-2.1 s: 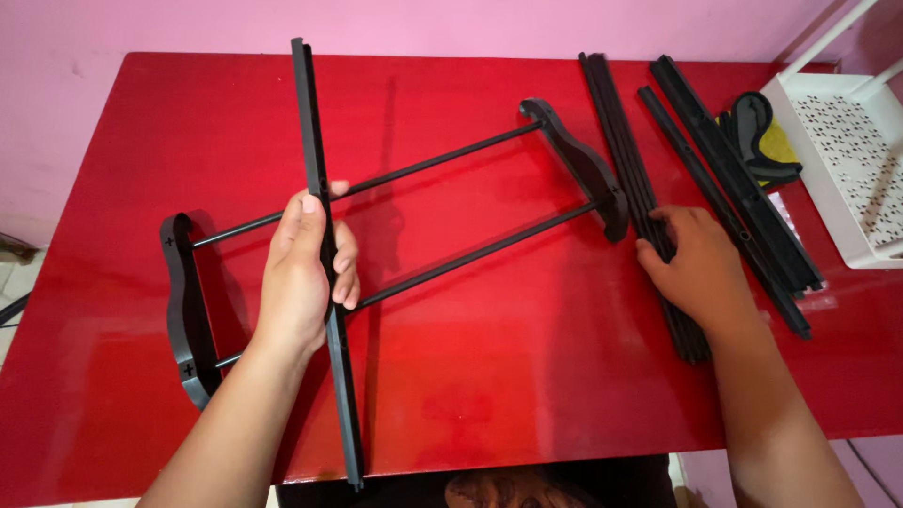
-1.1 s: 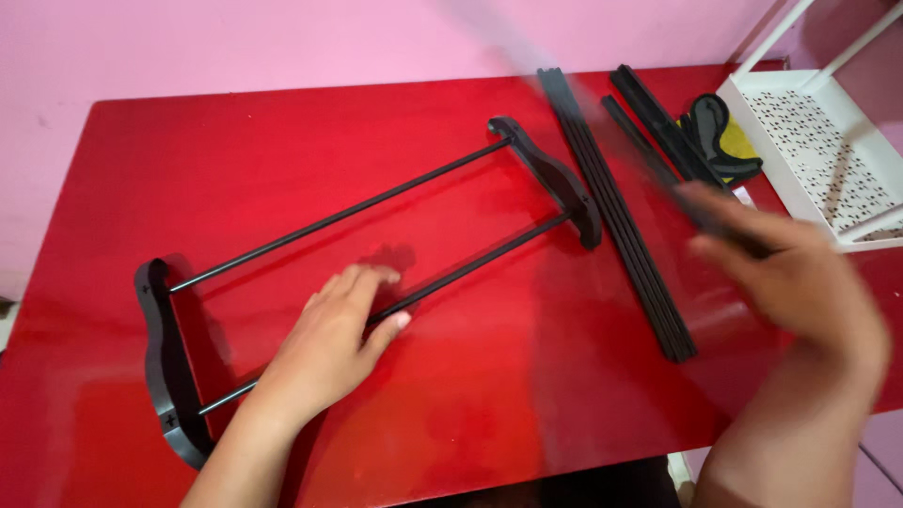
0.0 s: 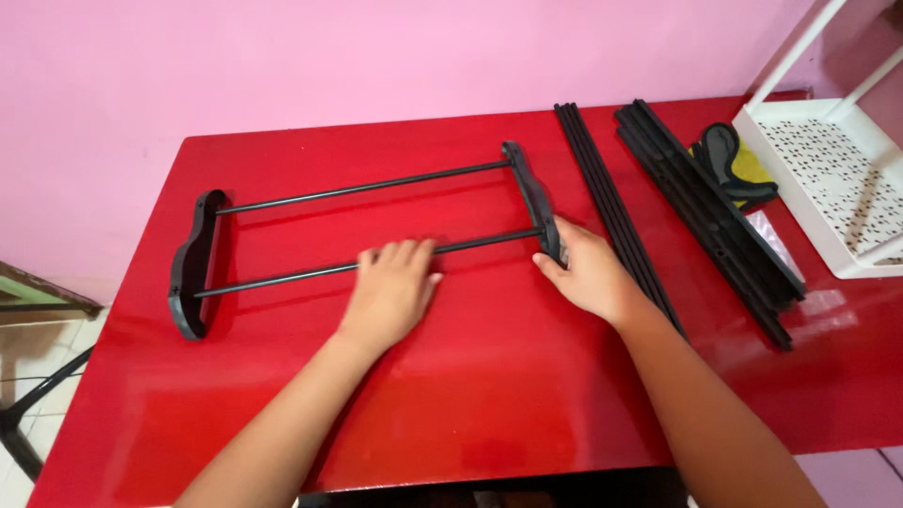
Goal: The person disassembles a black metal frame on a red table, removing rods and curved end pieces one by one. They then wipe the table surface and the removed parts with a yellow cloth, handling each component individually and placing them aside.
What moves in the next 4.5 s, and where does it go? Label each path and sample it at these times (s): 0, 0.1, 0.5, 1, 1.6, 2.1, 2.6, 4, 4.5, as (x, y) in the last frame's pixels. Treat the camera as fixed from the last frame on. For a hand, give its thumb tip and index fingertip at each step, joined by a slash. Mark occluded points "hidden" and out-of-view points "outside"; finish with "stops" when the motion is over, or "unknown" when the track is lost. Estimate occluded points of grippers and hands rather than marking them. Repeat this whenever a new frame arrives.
thin black rod: (370, 264) (361, 265) (358, 280) (347, 282) (347, 275) (359, 270) (392, 269) (391, 263) (400, 247)
thin black rod: (364, 188) (357, 190) (358, 202) (348, 202) (348, 197) (355, 193) (374, 195) (347, 177) (347, 177)
black curved end piece: (535, 202) (527, 202) (523, 216) (512, 215) (510, 211) (520, 207) (536, 201) (487, 173) (487, 173)
black curved end piece: (195, 262) (185, 264) (194, 271) (187, 266) (188, 255) (197, 255) (217, 268) (231, 246) (232, 246)
left hand: (436, 277)/(428, 239) (467, 272)/(462, 238) (514, 265)/(517, 255) (507, 263)/(513, 257) (525, 264)/(509, 259) (509, 267)/(520, 245) (410, 287)/(418, 251) (217, 247)/(223, 242) (215, 247)/(225, 241)
right hand: (533, 258)/(534, 220) (529, 260)/(535, 233) (529, 262)/(532, 240) (529, 268)/(540, 241) (531, 261)/(539, 238) (549, 249)/(552, 221) (570, 237)/(578, 205) (251, 295)/(254, 291) (260, 289)/(256, 288)

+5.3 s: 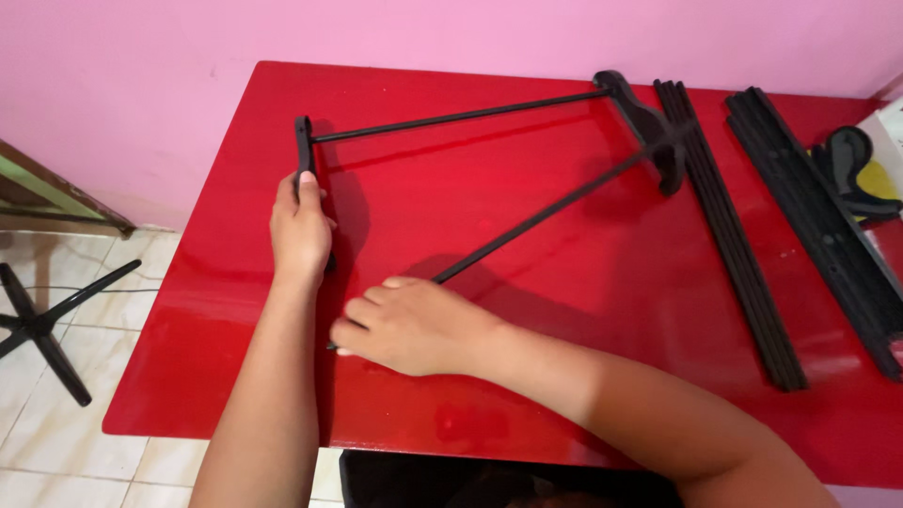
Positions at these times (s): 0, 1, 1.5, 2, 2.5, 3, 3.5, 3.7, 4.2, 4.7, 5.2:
thin black rod: (519, 229) (738, 210) (763, 202) (744, 226) (756, 215) (756, 219) (747, 221) hidden hidden hidden hidden
thin black rod: (459, 116) (459, 116) (459, 116) (459, 116) (459, 116) (459, 116) (459, 116) (490, 124) (494, 102) (546, 78) (639, 103)
black curved end piece: (646, 127) (646, 127) (646, 127) (646, 127) (646, 127) (646, 127) (646, 127) (646, 127) (714, 148) (775, 126) (872, 161)
black curved end piece: (310, 190) (300, 194) (299, 191) (302, 186) (308, 187) (308, 188) (316, 196) (318, 199) (305, 145) (304, 131) (368, 135)
bundle of thin black rods: (727, 229) (727, 229) (727, 229) (731, 229) (739, 224) (747, 233) (753, 237) (756, 240) (780, 222) stops
left hand: (305, 176)/(312, 175) (333, 194)/(304, 175) (335, 198)/(307, 184) (339, 196)/(309, 179) (339, 199)/(310, 181) (341, 198)/(311, 181) (332, 180)/(314, 179) (324, 178)/(315, 178) (338, 174)/(326, 145) (336, 182)/(343, 150) (378, 144)/(388, 138)
right hand: (351, 352)/(360, 336) (681, 324)/(706, 323) (726, 304)/(741, 251) (736, 277)/(756, 240) (750, 268)/(773, 232) (792, 255)/(791, 244) (741, 266)/(769, 232) (741, 266)/(766, 234) (729, 262)/(756, 229) (756, 212)/(807, 162) (900, 164)/(874, 152)

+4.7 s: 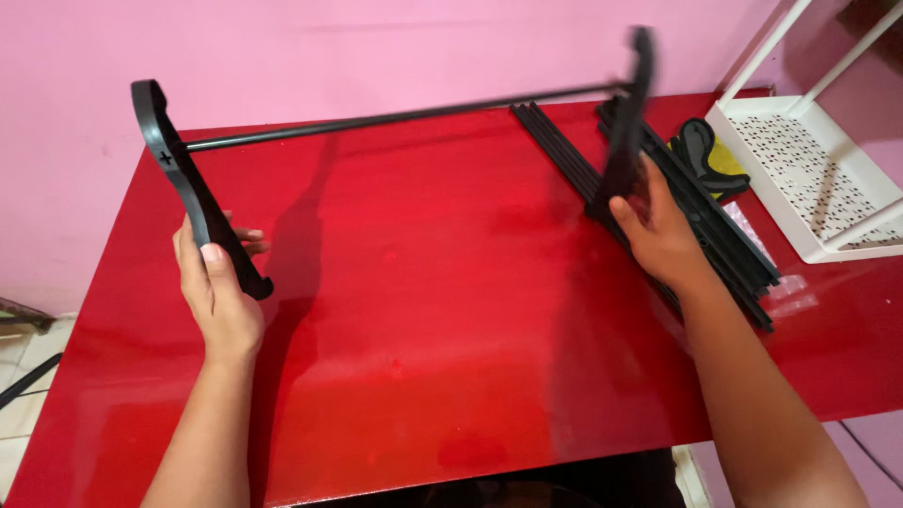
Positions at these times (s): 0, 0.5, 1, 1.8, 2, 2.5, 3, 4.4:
thin black rod: (402, 116) (489, 128) (482, 131) (437, 178) (435, 185) (440, 209) (442, 210) (447, 204)
black curved end piece: (625, 127) (700, 146) (695, 146) (643, 200) (726, 173) (815, 185) (728, 204) (703, 166)
black curved end piece: (195, 195) (268, 188) (276, 176) (223, 209) (244, 231) (268, 235) (272, 233) (277, 230)
stack of black flat bars: (698, 212) (698, 212) (698, 212) (698, 212) (698, 212) (698, 212) (697, 202) (628, 184)
left hand: (208, 242)/(218, 209) (261, 197)/(276, 190) (640, 151)/(650, 88) (624, 175)/(605, 168) (612, 187)/(592, 181) (607, 234)/(617, 209) (610, 235)/(618, 208) (590, 234)/(618, 216)
right hand: (616, 202)/(645, 155) (700, 147)/(683, 140) (681, 163)/(677, 142) (640, 193)/(659, 151) (708, 182)/(739, 126) (804, 183)/(819, 160) (738, 234)/(737, 209) (722, 209)/(741, 187)

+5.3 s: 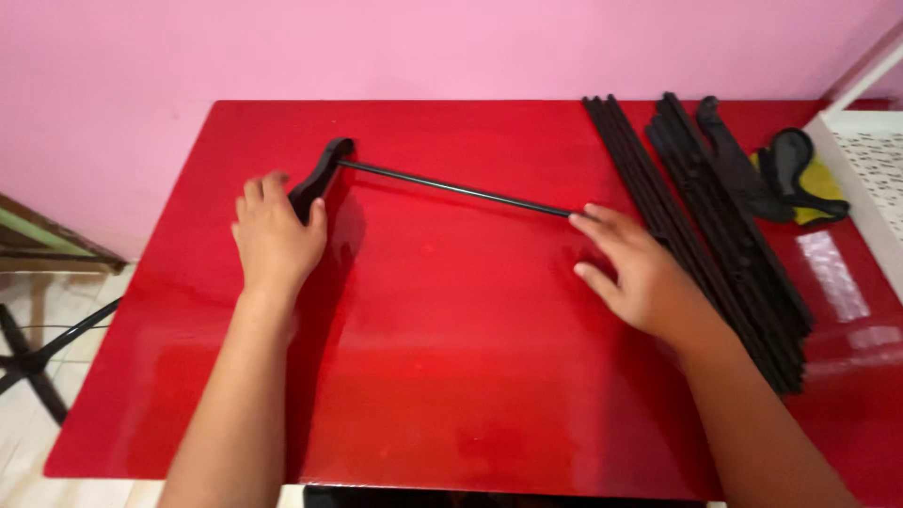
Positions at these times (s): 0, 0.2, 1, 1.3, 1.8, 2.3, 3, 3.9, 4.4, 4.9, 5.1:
thin black rod: (501, 199) (500, 198) (546, 201) (565, 207) (571, 206) (653, 169) (665, 242) stops
black curved end piece: (308, 195) (302, 194) (316, 173) (321, 184) (274, 148) (361, 173) (478, 215) (826, 202) (810, 239) (797, 224) (797, 224)
yellow and gray cloth: (801, 178) (801, 178) (801, 178) (801, 178) (801, 178) (801, 178) (801, 178) (801, 178) (801, 178) (884, 102) (766, 85)
left hand: (317, 204)/(288, 181) (296, 203)/(286, 213) (302, 192)/(312, 193) (305, 193)/(319, 199) (265, 182)/(277, 174) (354, 207)/(357, 191) (446, 263)/(454, 229) (481, 296)/(489, 245) (480, 295)/(482, 256) (461, 287)/(467, 247) (423, 237)/(430, 210)
right hand: (582, 266)/(580, 218) (555, 264)/(558, 213) (606, 237)/(625, 230) (610, 230)/(628, 223) (627, 246)/(628, 239) (711, 242)/(717, 222) (652, 262)/(673, 202) (836, 241)/(864, 225) (825, 228)/(856, 213) (842, 172)/(885, 120) (757, 169)/(793, 111)

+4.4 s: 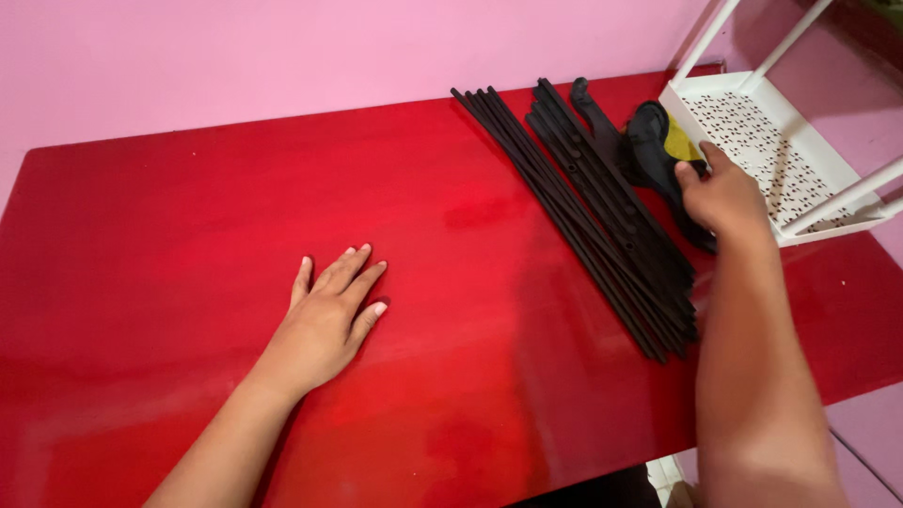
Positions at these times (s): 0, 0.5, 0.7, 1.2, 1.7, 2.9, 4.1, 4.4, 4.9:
black curved end piece: (605, 133) (605, 133) (605, 133) (605, 133) (605, 133) (605, 133) (634, 129) (659, 86) (419, 267)
black curved end piece: (672, 181) (650, 177) stops
yellow and gray cloth: (666, 137) (695, 47) (584, 48) (366, 226) (362, 299) (471, 228) (460, 161) (477, 161) (348, 220)
left hand: (382, 305)/(377, 264) (360, 303)/(357, 259) (301, 261)/(301, 230) (324, 287)/(322, 240) (396, 320)/(382, 278) (470, 238)/(466, 226) (477, 167)/(467, 148) (466, 157)/(453, 146) (331, 205)/(302, 209)
right hand: (683, 167)/(705, 148) (681, 116)/(704, 62) (607, 128)/(621, 68) (399, 278)/(381, 248) (580, 204)/(574, 188) (669, 186)/(669, 169) (663, 175)/(674, 159) (679, 146)/(696, 121) (494, 281)/(480, 262)

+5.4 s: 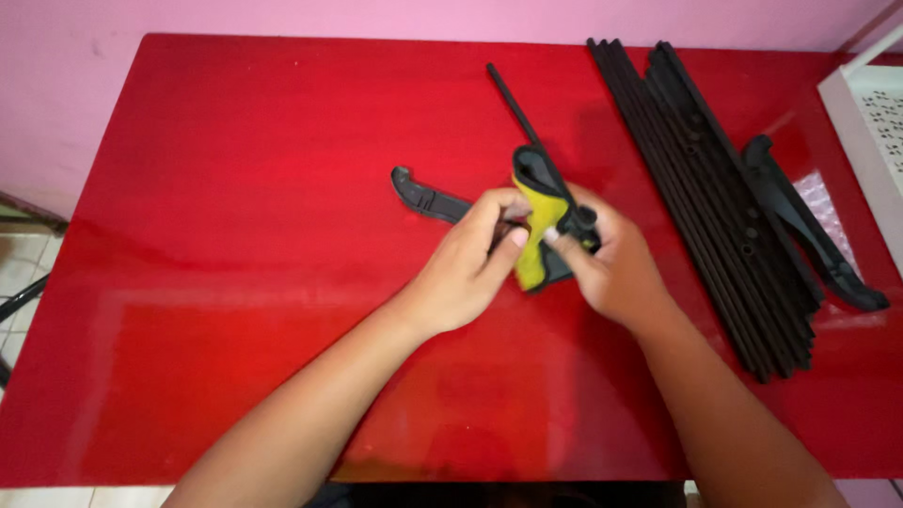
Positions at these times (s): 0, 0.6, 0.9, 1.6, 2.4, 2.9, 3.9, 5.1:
thin black rod: (529, 130) (620, 166) hidden hidden hidden hidden hidden hidden
black curved end piece: (473, 216) (460, 217) (489, 220) (540, 228) (515, 242) (511, 233) (507, 220) (494, 232)
yellow and gray cloth: (547, 222) (606, 221) (603, 211) (504, 247) (551, 246) (537, 241) (558, 214) (574, 221)
left hand: (522, 234)/(528, 207) (503, 252)/(496, 217) (498, 256)/(488, 195) (474, 269)/(466, 229) (489, 273)/(478, 231) (483, 272)/(471, 233) (469, 261)/(456, 214) (475, 260)/(463, 213)
right hand: (548, 233)/(544, 186) (629, 235)/(612, 195) (619, 235)/(604, 188) (527, 277)/(510, 244) (564, 271)/(541, 251) (550, 272)/(522, 244) (570, 239)/(551, 211) (582, 244)/(571, 217)

